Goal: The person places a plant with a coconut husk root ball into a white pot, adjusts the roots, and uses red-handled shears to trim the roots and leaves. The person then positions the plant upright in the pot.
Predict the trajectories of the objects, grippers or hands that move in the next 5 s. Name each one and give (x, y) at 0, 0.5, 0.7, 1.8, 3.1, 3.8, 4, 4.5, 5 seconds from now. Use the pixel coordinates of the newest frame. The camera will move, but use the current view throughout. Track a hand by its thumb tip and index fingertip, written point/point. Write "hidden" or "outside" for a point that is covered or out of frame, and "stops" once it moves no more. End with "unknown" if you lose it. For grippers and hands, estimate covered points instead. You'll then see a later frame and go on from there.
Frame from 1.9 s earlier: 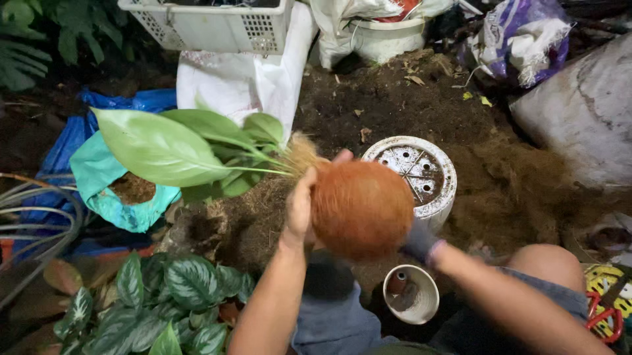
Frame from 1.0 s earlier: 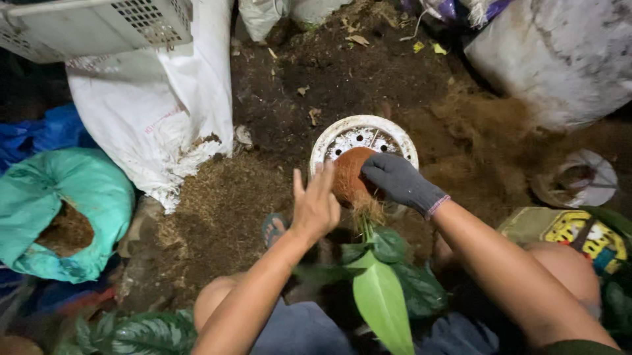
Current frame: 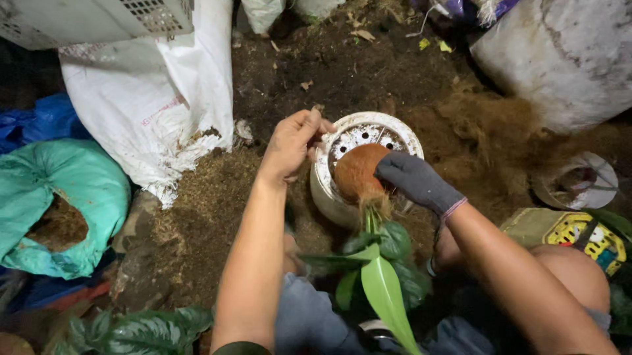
left hand: (314, 113)/(322, 131) (316, 168)/(311, 166) (288, 144)/(287, 158) (348, 190)/(335, 196) (376, 186)/(377, 174) (372, 192)/(381, 189) (376, 191)/(380, 190) (366, 183)/(370, 185) (364, 181)/(370, 179)
right hand: (378, 168)/(377, 174) (379, 170)/(379, 172) (382, 170)/(382, 173) (388, 148)/(384, 142) (383, 171)/(388, 170) (413, 144)/(405, 147) (379, 172)/(377, 168) (432, 165)/(430, 158) (429, 206)/(432, 163)

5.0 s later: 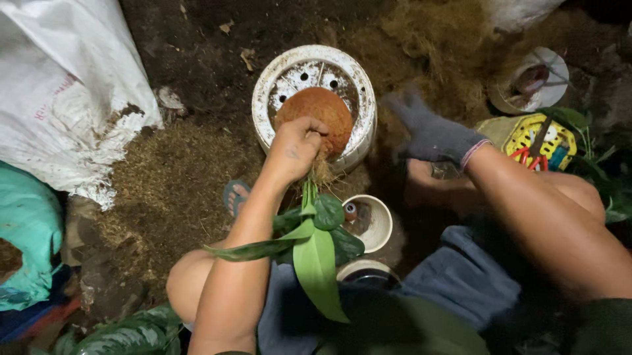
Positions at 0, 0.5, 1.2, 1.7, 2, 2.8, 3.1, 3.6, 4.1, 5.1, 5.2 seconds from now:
left hand: (315, 135)/(322, 131) (308, 118)/(314, 110) (315, 128)/(320, 117) (333, 135)/(336, 139) (320, 125)/(327, 134) (303, 123)/(319, 125) (300, 124)/(313, 125) (297, 117)/(309, 118) (292, 117)/(305, 119) (319, 151)/(311, 137) (322, 154)/(310, 140)
right hand: (391, 148)/(387, 97) (331, 142)/(327, 133) (342, 115)/(340, 118) (337, 111)/(333, 102) (402, 30)/(358, 48) (320, 129)/(310, 104) (312, 129)/(306, 100) (328, 116)/(315, 103) (320, 145)/(322, 124) (325, 137)/(321, 143) (329, 139)/(323, 142)

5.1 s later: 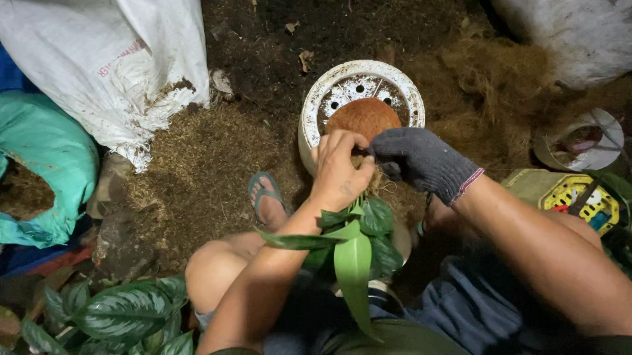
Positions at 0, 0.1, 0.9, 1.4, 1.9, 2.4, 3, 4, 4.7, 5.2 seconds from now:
leafy plant with coconut husk root ball: (362, 136) (362, 136) (365, 140) (365, 144) (365, 142) (362, 141) (361, 143) (362, 141) (367, 147) (368, 150)
left hand: (367, 161)/(362, 145) (370, 164)/(360, 148) (363, 144)/(362, 147) (355, 137)/(350, 144) (353, 139)/(349, 146) (330, 116)/(331, 125) (325, 106)/(329, 112) (353, 143)/(354, 144) (367, 148)/(367, 144) (372, 159)/(371, 161)
right hand: (378, 148)/(371, 153) (381, 151)/(374, 152) (374, 145)/(374, 155) (383, 143)/(383, 142) (384, 124)/(377, 111) (362, 157)/(360, 154) (361, 159)/(365, 159) (363, 158)/(366, 155) (394, 145)/(390, 122) (382, 135)/(377, 107)

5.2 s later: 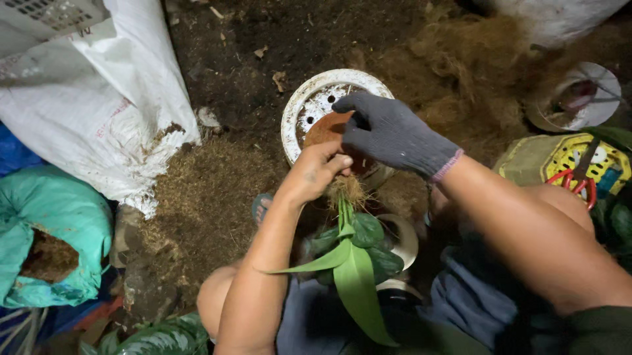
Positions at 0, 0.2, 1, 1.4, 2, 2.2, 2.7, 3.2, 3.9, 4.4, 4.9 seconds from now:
leafy plant with coconut husk root ball: (342, 152) (333, 153) (338, 146) (341, 147) (341, 146) (340, 145) (339, 143) stops
left hand: (349, 159)/(350, 161) (334, 160)/(339, 158) (331, 151)/(335, 154) (331, 144)/(333, 148) (339, 147)/(340, 150) (338, 146)/(340, 145) (333, 137)/(336, 140) (334, 135)/(336, 137) (338, 164)/(339, 151) (350, 161)/(345, 156) (335, 148)/(337, 147)
right hand: (346, 136)/(340, 109) (337, 131)/(327, 105) (365, 138)/(351, 111) (368, 144)/(362, 132) (358, 153)/(359, 105) (342, 157)/(349, 116) (341, 156)/(346, 129) (356, 168)/(343, 143) (357, 163)/(356, 168) (356, 154)/(358, 162) (360, 145)/(359, 148)

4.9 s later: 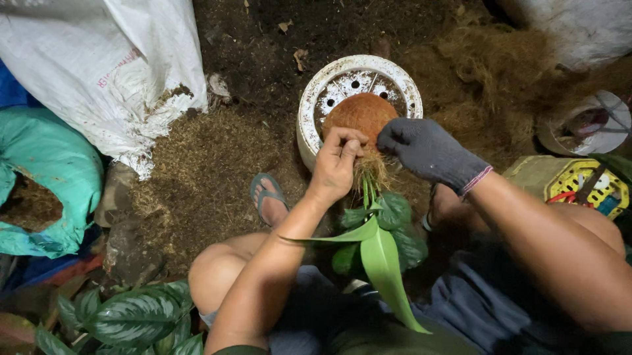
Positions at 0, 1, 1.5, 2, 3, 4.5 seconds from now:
left hand: (357, 141)/(359, 141) (355, 142)/(355, 143) (340, 139)/(342, 138) (358, 140)/(358, 141) (377, 159)/(390, 135) (376, 147)/(375, 147)
right hand: (383, 141)/(381, 145) (382, 133)/(381, 141) (391, 130)/(390, 138) (392, 114)/(386, 114) (381, 184)/(375, 169) (378, 135)/(377, 141)

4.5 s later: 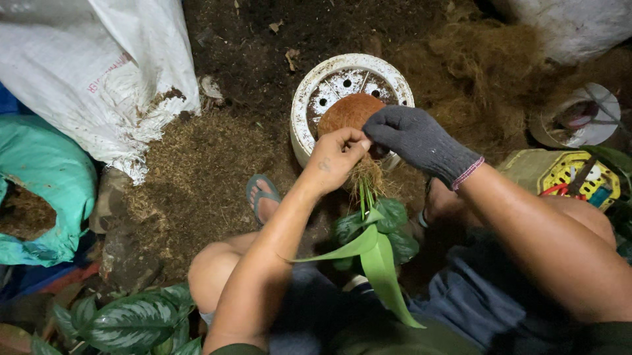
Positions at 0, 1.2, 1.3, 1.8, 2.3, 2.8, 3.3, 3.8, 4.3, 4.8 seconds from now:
left hand: (368, 144)/(367, 144) (358, 128)/(359, 138) (360, 129)/(360, 138) (359, 130)/(361, 135) (362, 132)/(363, 133) (354, 127)/(356, 133) (355, 130)/(353, 126) (373, 158)/(363, 149) (370, 155)/(359, 152) (350, 147)/(340, 153)
right hand: (370, 133)/(369, 138) (362, 150)/(376, 127) (370, 140)/(374, 125) (442, 93)/(448, 66) (364, 150)/(377, 94) (369, 146)/(374, 114) (373, 157)/(367, 142) (374, 146)/(372, 148) (376, 145)/(374, 148) (399, 135)/(398, 122)

